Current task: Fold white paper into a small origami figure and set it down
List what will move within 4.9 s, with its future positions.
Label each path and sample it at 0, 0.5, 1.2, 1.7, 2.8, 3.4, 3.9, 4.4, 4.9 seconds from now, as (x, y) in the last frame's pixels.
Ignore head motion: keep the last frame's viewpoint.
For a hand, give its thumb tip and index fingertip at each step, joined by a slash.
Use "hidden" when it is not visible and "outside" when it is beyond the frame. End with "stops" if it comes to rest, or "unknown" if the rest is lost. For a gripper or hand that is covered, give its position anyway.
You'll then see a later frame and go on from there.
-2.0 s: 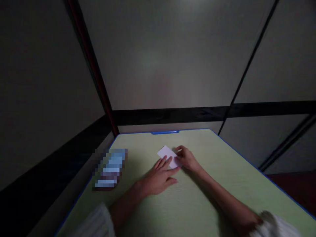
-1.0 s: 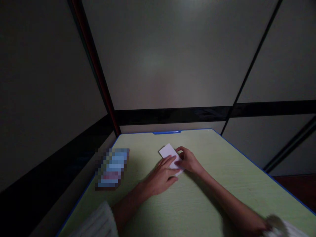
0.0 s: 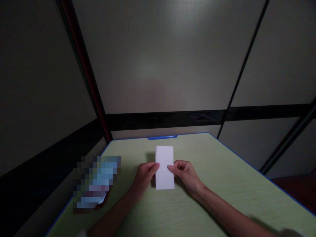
white paper sheet: (164, 168) (165, 168) (165, 165) (163, 165) (162, 167) (158, 178) (161, 179) (169, 175) (169, 174)
right hand: (168, 166)/(174, 172) (170, 167)/(174, 173) (168, 164)/(172, 172) (167, 165)/(173, 174) (166, 165)/(173, 173) (176, 180)/(167, 179) (172, 190)/(171, 193) (173, 169)/(177, 175) (174, 169)/(177, 173)

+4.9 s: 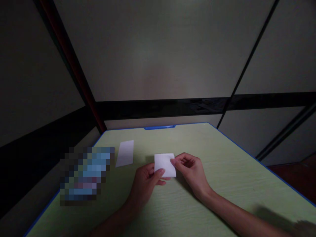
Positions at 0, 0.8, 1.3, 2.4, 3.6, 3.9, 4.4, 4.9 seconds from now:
white paper sheet: (165, 165) (165, 167) (167, 170) (166, 170) (173, 185) (174, 184) stops
left hand: (167, 170)/(168, 166) (166, 169)/(167, 168) (167, 172)/(169, 172) (168, 171)/(170, 171) (176, 184)/(173, 189) stops
right hand: (171, 160)/(175, 165) (173, 161)/(171, 157) (177, 165)/(173, 157) (175, 166)/(172, 158) (167, 170)/(171, 175) (167, 169)/(173, 175) (168, 170)/(170, 175) (171, 167)/(173, 172)

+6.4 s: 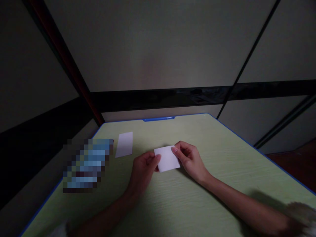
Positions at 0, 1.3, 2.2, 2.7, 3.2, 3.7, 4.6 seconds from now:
white paper sheet: (167, 158) (171, 178) (169, 164) (166, 178) (157, 169) (169, 168) (180, 158)
left hand: (162, 155)/(161, 161) (167, 163)/(163, 175) (165, 158)/(165, 162) (164, 159)/(158, 171) (148, 151)/(145, 161) (161, 156)/(157, 168) (160, 164)/(163, 169)
right hand: (172, 147)/(176, 156) (164, 159)/(171, 167) (170, 149)/(173, 156) (165, 162)/(171, 170) (170, 159)/(173, 167) (168, 151)/(174, 160) (175, 145)/(181, 151)

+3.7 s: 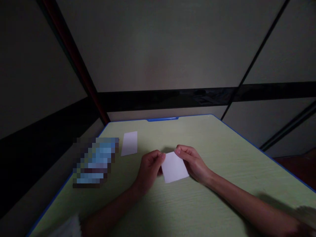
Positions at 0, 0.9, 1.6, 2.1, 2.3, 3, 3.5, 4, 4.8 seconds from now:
white paper sheet: (174, 167) (185, 158) (176, 167) (172, 162) (168, 159) (165, 154) (163, 152) (164, 152) (166, 154)
left hand: (166, 155)/(162, 166) (166, 163)/(168, 168) (166, 157)/(166, 171) (170, 157)/(167, 168) (167, 154)/(165, 164) (163, 151)/(162, 160) (160, 149)/(160, 157) (164, 149)/(166, 154) (165, 149)/(167, 154)
right hand: (174, 150)/(179, 160) (180, 144)/(186, 151) (175, 149)/(180, 158) (184, 150)/(187, 154) (185, 152)/(190, 156) (174, 156)/(175, 160) (181, 154)/(182, 160) (173, 151)/(174, 154) (173, 152)/(175, 156)

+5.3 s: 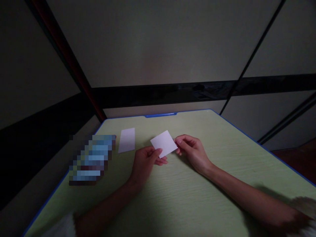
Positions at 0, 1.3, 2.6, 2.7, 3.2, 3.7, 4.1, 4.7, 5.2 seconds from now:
white paper sheet: (164, 144) (172, 160) (168, 148) (167, 149) (167, 149) (167, 149) (167, 150) (169, 154) (170, 155)
left hand: (163, 149)/(163, 155) (167, 155)/(166, 162) (166, 151)/(166, 154) (167, 152)/(167, 154) (166, 151)/(167, 156) (166, 151)/(166, 156) (167, 152)/(167, 158) (171, 160)/(171, 170) (172, 160)/(171, 171)
right hand: (175, 140)/(174, 144) (169, 152)/(169, 157) (170, 150)/(175, 152) (171, 150)/(175, 153) (170, 149)/(175, 153) (171, 149)/(176, 153) (172, 148)/(182, 145) (168, 156)/(174, 154) (174, 143)/(177, 156)

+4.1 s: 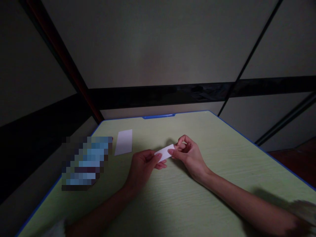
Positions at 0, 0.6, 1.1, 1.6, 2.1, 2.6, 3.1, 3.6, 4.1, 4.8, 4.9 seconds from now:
white paper sheet: (164, 153) (166, 157) (168, 157) (166, 161) (163, 161) (164, 161) (166, 167) (167, 169) (171, 180) (165, 162) (165, 161)
left hand: (164, 154)/(164, 160) (168, 163)/(168, 173) (169, 163)/(169, 174) (170, 162)/(170, 171) (163, 154)/(163, 167) (164, 155)/(164, 167) (166, 160)/(162, 175) (165, 161)/(159, 175) (168, 166)/(161, 184) (159, 149)/(156, 169) (158, 148)/(155, 166)
right hand: (169, 151)/(179, 147) (165, 158)/(171, 156) (171, 145)/(175, 159) (165, 156)/(165, 167) (166, 155)/(171, 164) (166, 156)/(172, 165) (168, 156)/(173, 163) (164, 157)/(171, 165) (163, 169)/(167, 180) (172, 155)/(178, 162) (176, 151)/(184, 160)

